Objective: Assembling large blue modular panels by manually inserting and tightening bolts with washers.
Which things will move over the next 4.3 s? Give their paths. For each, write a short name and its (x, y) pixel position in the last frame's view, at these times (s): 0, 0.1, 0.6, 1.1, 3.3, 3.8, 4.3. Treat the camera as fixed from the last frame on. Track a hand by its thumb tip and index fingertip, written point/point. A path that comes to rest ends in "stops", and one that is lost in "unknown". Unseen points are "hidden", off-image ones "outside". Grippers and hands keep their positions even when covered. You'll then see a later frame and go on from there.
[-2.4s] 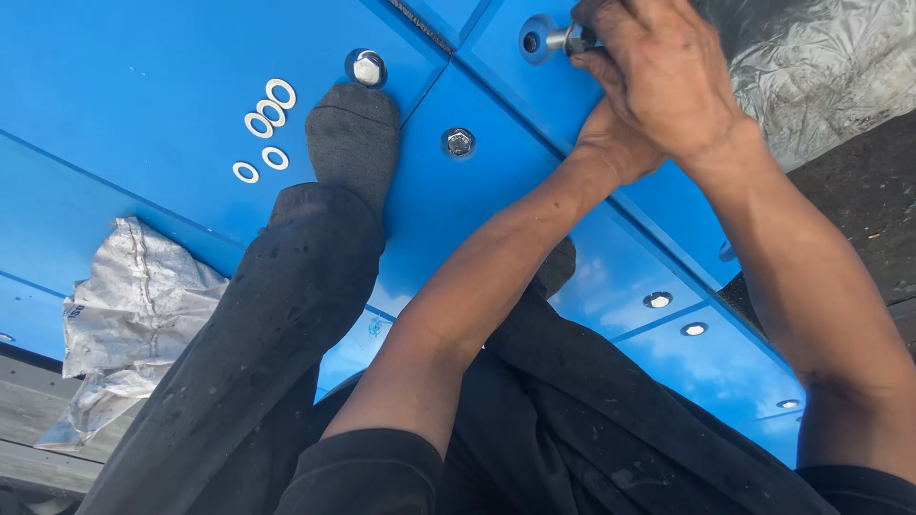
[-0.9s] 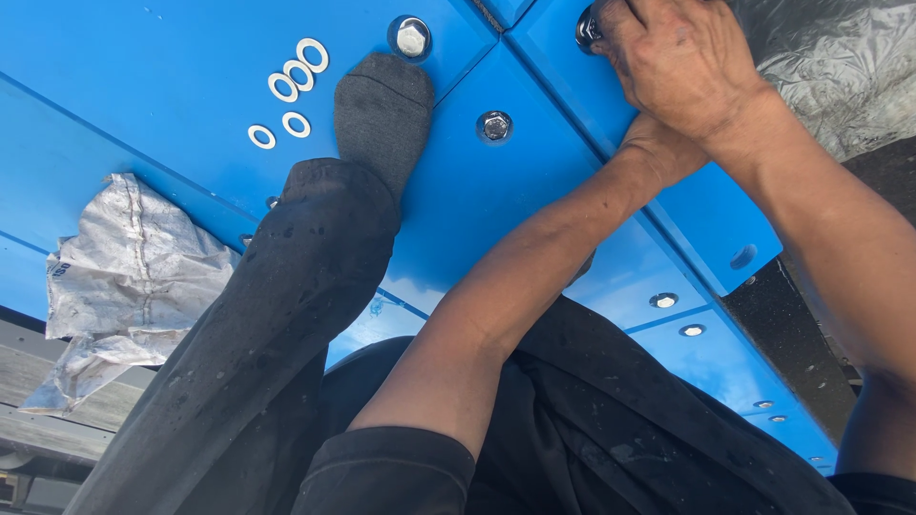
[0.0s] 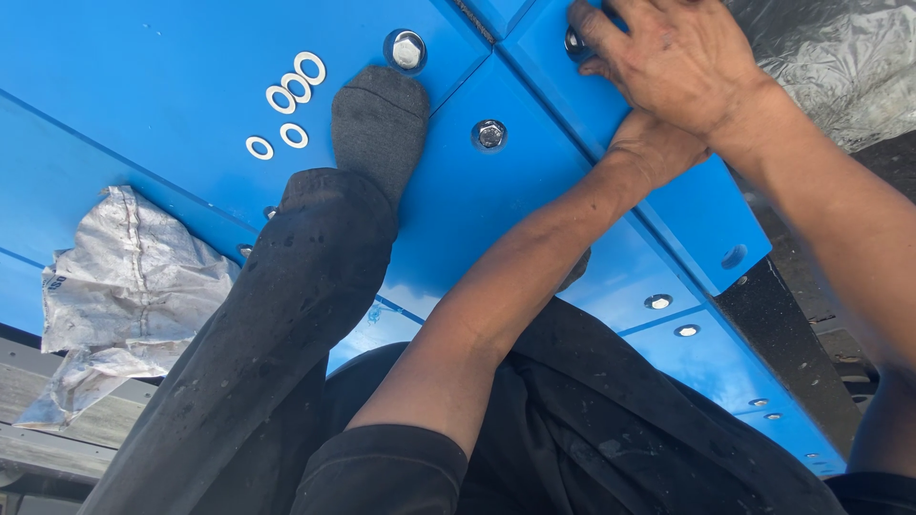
narrow blue panel: (680, 200) (678, 198) (682, 206) (684, 207) (691, 201) (633, 125) (647, 139)
left hand: (701, 136)/(695, 116) (702, 127)/(696, 110) (713, 142)/(718, 109) (696, 139)/(687, 129) (705, 136)/(696, 129) (671, 174)/(689, 142) (128, 379)/(112, 365)
right hand: (585, 65)/(577, 8) (618, 54)/(598, 26) (579, 63)/(601, 31) (581, 62)/(606, 33) unknown

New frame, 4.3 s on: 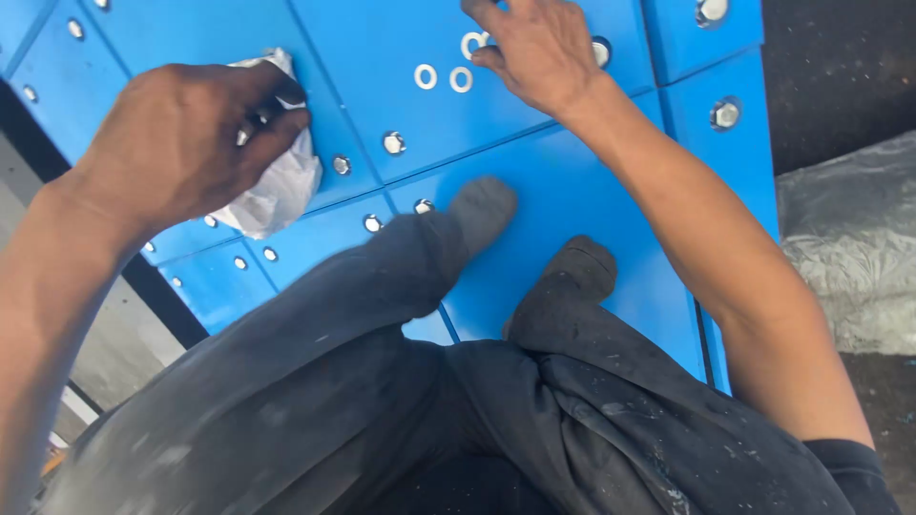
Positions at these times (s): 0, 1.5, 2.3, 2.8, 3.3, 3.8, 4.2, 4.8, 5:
steel hex bolt: hidden (163, 255) (71, 88) (631, 324) (695, 392) (714, 414) (769, 406) (797, 392) (788, 376)
flat steel washer: hidden hidden hidden (678, 285) (648, 357) (668, 375) (722, 370) (755, 365) (748, 353)
narrow blue panel: (730, 200) (730, 200) (730, 200) (730, 200) (730, 200) (730, 200) (730, 200) (711, 215) (707, 213)
left hand: (302, 129)/(290, 114) (167, 234)/(153, 234) (90, 113)/(96, 89) (597, 330)/(619, 305) (687, 396)/(679, 355) (735, 414)/(710, 395) (765, 393)/(758, 371) (694, 344)/(784, 304) (692, 341)/(778, 303)

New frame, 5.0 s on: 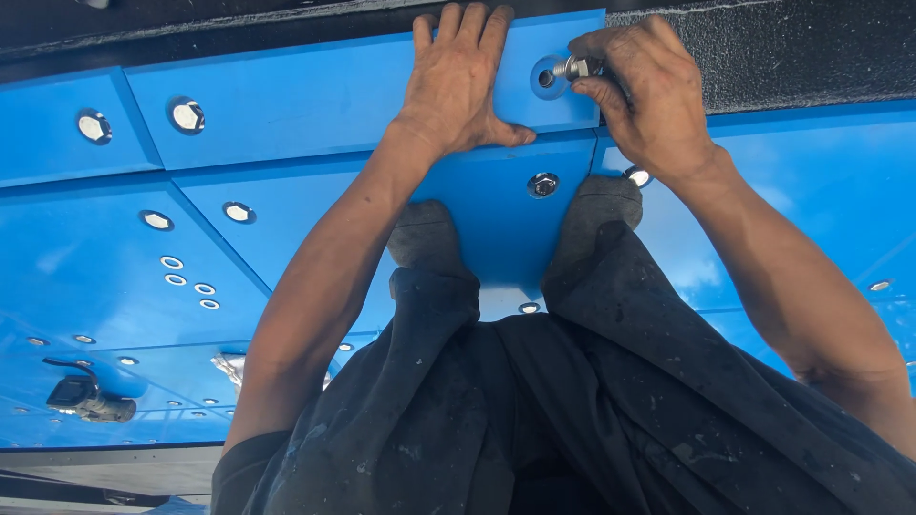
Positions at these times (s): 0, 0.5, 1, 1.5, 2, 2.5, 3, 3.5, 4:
steel hex bolt: (571, 69) (558, 74) (546, 79) (544, 82) (543, 85) (540, 79) (538, 81) (542, 88) (539, 77)
right hand: (581, 90)/(585, 63) (550, 98)/(542, 77) (566, 85)/(558, 63) (536, 88)/(563, 55) (567, 86)/(559, 54) (547, 94)/(570, 53) (539, 86)/(543, 62) (564, 84)/(544, 67) (537, 82)/(570, 54)

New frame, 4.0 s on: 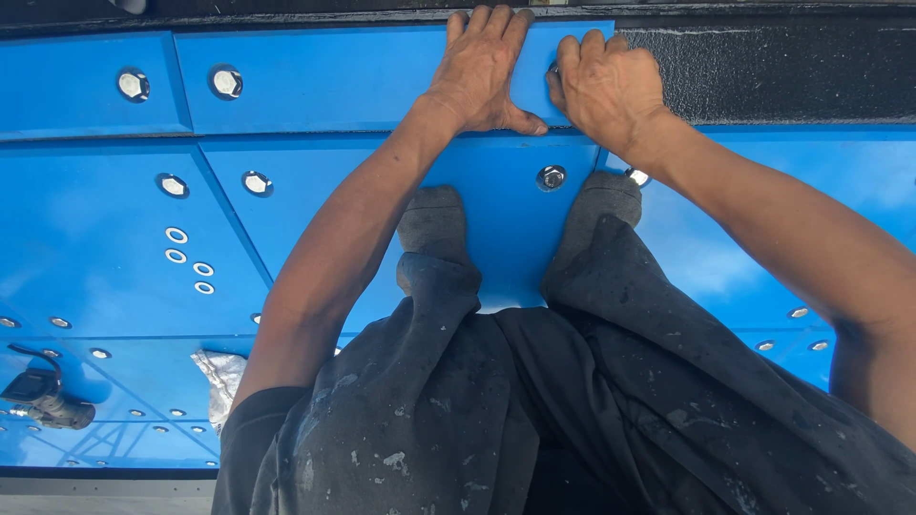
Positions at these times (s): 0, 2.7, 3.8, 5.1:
steel hex bolt: (555, 72) (580, 76) stops
white woven sack: (219, 382) (261, 392) (285, 392) (250, 421)
narrow blue panel: (391, 77) (420, 67) stops
left hand: (535, 137)/(522, 15) (270, 401)/(269, 399) (298, 373)/(278, 394) (260, 435)/(244, 442)
right hand: (553, 77)/(583, 54) (606, 136)/(614, 121) (572, 228)/(577, 211) (544, 254)/(538, 241)

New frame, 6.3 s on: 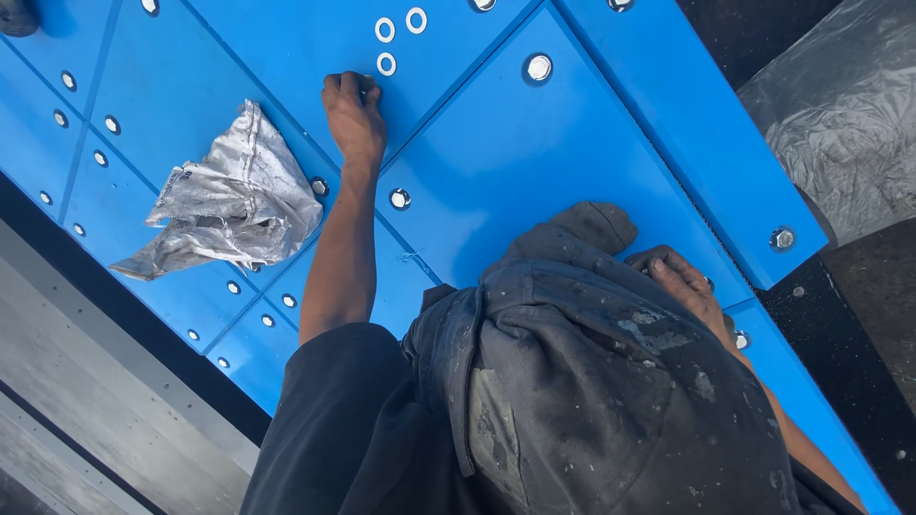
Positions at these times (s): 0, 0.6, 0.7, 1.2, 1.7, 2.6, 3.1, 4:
steel hex bolt: (667, 265) (663, 277) (662, 274) (657, 274) (658, 273) (663, 279) (682, 320) hidden
left hand: (377, 93)/(363, 76) (401, 71)/(381, 66) (401, 66)/(378, 53) (397, 38)/(381, 20) (390, 47)/(370, 37) (422, 31)/(402, 7) (792, 280)/(747, 286) (625, 411)/(620, 405)
right hand: (659, 261)/(642, 269) (680, 253)/(653, 261) (680, 253)/(652, 260) (687, 254)/(661, 260) (689, 253)/(665, 258) (722, 260)/(693, 263) (780, 356)/(736, 345) (520, 514)/(524, 511)

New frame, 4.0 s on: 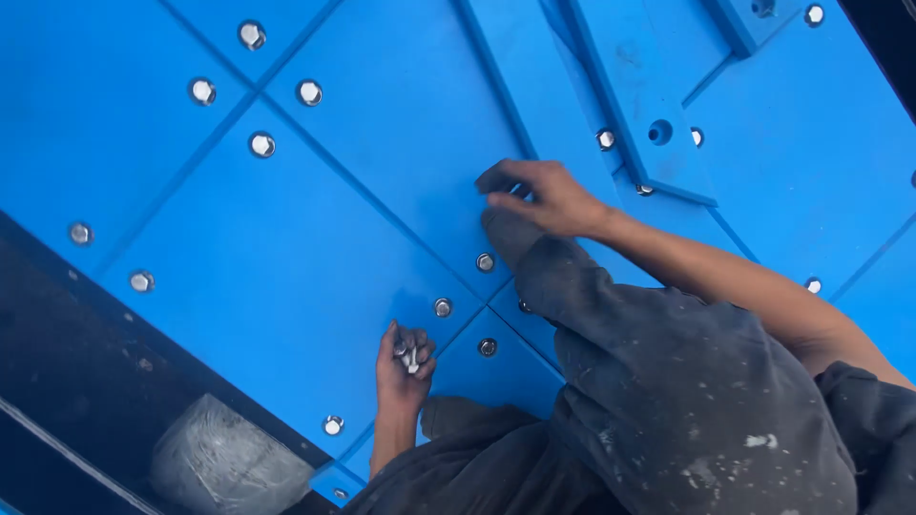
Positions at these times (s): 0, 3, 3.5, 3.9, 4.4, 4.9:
steel hex bolt: hidden (286, 342) (286, 342) (264, 345) (229, 351) (192, 361)
narrow blue panel: (537, 86) (263, 313) (278, 345) (296, 350) (255, 366) (251, 364)
left hand: (392, 324)/(403, 347) (223, 405)/(207, 415) (255, 356)/(276, 356) (268, 353)/(291, 356) (237, 379)/(261, 381) (233, 376)/(256, 379)
right hand: (492, 202)/(483, 186) (183, 253)/(184, 280) unknown

